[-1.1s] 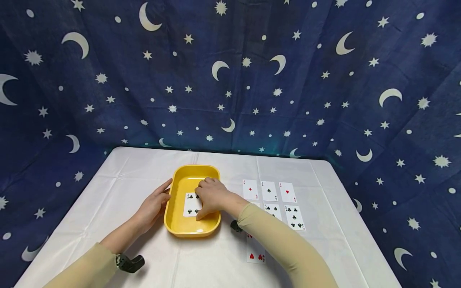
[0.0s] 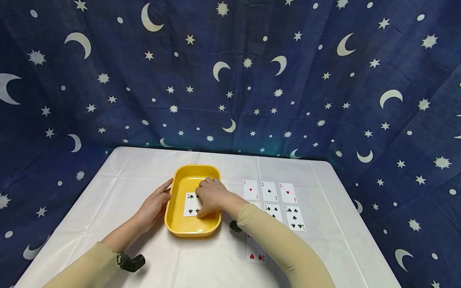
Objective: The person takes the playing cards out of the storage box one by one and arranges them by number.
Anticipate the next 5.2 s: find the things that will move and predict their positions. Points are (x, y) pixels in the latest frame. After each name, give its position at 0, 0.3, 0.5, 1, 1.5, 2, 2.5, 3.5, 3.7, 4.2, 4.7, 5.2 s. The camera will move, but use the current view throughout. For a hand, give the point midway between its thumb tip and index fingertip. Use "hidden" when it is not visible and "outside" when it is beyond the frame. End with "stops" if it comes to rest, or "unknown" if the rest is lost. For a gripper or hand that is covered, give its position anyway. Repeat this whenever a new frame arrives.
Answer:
four of clubs playing card: (193, 204) (193, 203) (193, 202) (199, 195) (212, 193) (242, 203) (263, 221) (282, 242) (283, 246) (282, 251) stops
right hand: (199, 209) (197, 207) (196, 205) (202, 198) (216, 195) (246, 206) (268, 223) (286, 244) (286, 248) (286, 250) (286, 251) (278, 228)

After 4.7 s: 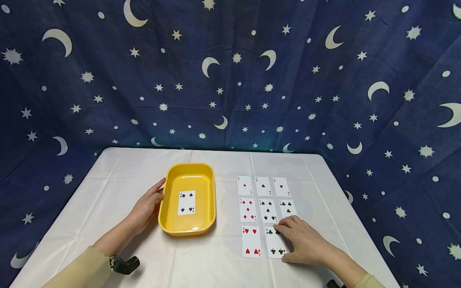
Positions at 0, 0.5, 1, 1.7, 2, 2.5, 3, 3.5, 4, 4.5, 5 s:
four of spades playing card: (187, 202) (187, 202) (187, 202) (187, 202) (187, 202) (187, 202) (186, 204) (186, 205) (187, 205) (189, 200) (204, 192)
right hand: (280, 244) (272, 223) (229, 198) (191, 199) (191, 205) (192, 207) (192, 208) (192, 208) (192, 209) (193, 202) (209, 194)

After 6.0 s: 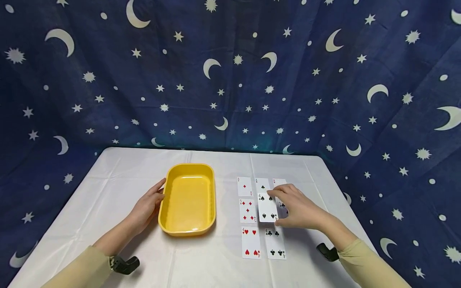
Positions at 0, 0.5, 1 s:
four of spades playing card: (268, 207) (292, 226) (301, 242)
right hand: (273, 209) (299, 227) (307, 243)

